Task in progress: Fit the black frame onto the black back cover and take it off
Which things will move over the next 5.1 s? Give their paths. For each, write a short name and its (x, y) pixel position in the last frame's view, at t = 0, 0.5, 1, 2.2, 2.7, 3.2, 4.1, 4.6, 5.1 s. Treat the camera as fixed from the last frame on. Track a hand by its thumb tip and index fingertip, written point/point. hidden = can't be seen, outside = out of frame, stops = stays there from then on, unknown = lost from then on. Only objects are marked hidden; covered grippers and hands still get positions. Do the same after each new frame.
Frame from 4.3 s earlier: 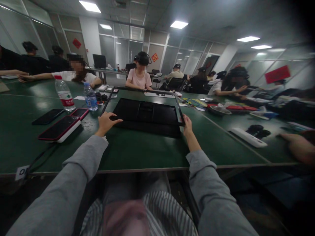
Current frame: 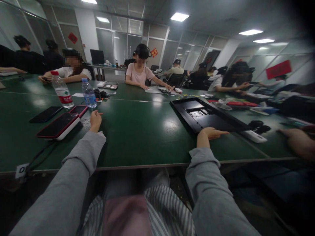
black rectangular frame: (207, 114) (188, 107) (169, 99) (140, 116) (143, 116) (142, 113) (142, 96) (129, 69) (140, 77)
black back cover: (207, 116) (207, 116) (207, 116) (207, 116) (207, 116) (207, 116) (207, 116) (204, 115) (164, 111)
left hand: (98, 114)/(98, 111) (99, 113)/(99, 110) (104, 112)/(102, 108) (108, 118)/(108, 118) (122, 120)/(118, 117) (123, 123)/(118, 122) (120, 114)/(115, 114) (111, 106)/(108, 111) (115, 108)/(109, 110)

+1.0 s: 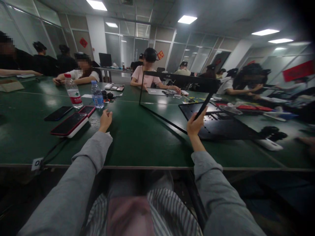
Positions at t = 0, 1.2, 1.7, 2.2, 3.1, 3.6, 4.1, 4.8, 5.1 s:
black rectangular frame: (175, 102) (146, 117) (148, 118) (147, 115) (148, 98) (136, 72) (147, 79) (153, 107) (151, 109)
black back cover: (217, 121) (217, 121) (217, 121) (217, 121) (217, 121) (211, 118) (170, 113) (150, 115) (150, 115)
left hand: (111, 113)/(108, 109) (114, 118)/(114, 118) (127, 121)/(124, 118) (129, 124)/(123, 123) (126, 115)/(121, 115) (118, 107)/(114, 111) (121, 109)/(116, 111) (128, 120)/(123, 118) (127, 122)/(123, 120)
right hand: (190, 114)/(197, 105) (176, 123)/(176, 120) (180, 126)/(179, 120) (176, 122)/(176, 119) (211, 119)/(214, 114) (208, 125)/(214, 118) (186, 120)/(189, 112) (194, 111)/(187, 115) (181, 119)/(181, 116)

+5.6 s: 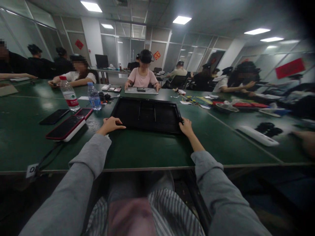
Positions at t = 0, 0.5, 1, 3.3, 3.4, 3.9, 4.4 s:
black rectangular frame: (147, 115) (148, 115) (148, 115) hidden (198, 104) (164, 103) (145, 116)
black back cover: (147, 115) (148, 115) (148, 115) (214, 119) stops
left hand: (126, 126)/(121, 125) (114, 118)/(113, 117) (116, 118)/(113, 117) (105, 117)/(103, 119) (105, 117)/(103, 119) (109, 114)/(106, 115) (112, 117)/(111, 114)

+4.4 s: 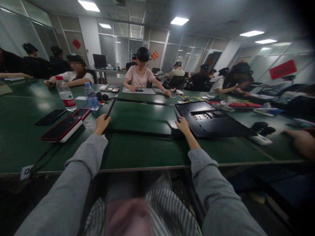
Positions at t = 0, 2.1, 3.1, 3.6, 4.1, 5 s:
black rectangular frame: (143, 117) (145, 118) (137, 74) (144, 85) (148, 105) (149, 111)
black back cover: (210, 119) (210, 119) (205, 116) (161, 113) (148, 115) (148, 115)
left hand: (110, 117)/(109, 115) (127, 126)/(122, 125) (115, 110)/(113, 112) (118, 112)/(114, 113) (122, 120)/(119, 117) (125, 124)/(124, 122)
right hand: (176, 121)/(177, 117) (174, 123)/(173, 120) (198, 121)/(208, 115) (180, 119)/(185, 112) (184, 114)/(182, 114) (178, 119)/(181, 114)

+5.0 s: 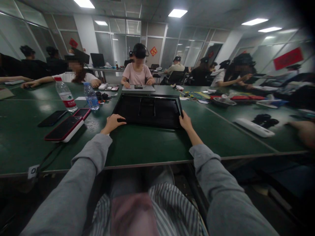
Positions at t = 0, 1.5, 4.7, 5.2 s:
black rectangular frame: (149, 108) (145, 112) (141, 104) (141, 116)
black back cover: (149, 111) (145, 112) (213, 114) (213, 114)
left hand: (125, 122)/(125, 120) (112, 115)/(111, 117) (107, 113)/(104, 109) (111, 119)/(110, 118)

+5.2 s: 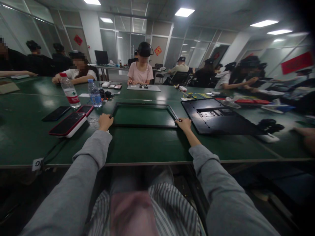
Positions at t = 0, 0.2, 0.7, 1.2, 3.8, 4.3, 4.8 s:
black rectangular frame: (144, 115) (144, 115) (144, 115) (146, 113) (149, 74) (152, 103) (151, 109)
black back cover: (218, 117) (218, 117) (218, 117) (218, 117) (150, 112) stops
left hand: (114, 116)/(112, 116) (117, 117)/(115, 115) (122, 118)/(119, 114) (127, 122)/(123, 120) (120, 106)/(116, 108) (128, 116)/(123, 114) (127, 124)/(122, 122)
right hand: (176, 120)/(177, 120) (176, 120)/(177, 120) (177, 121)/(178, 116) (177, 121)/(176, 115) (180, 117)/(181, 112) (194, 105)/(188, 110) (181, 115)/(181, 109)

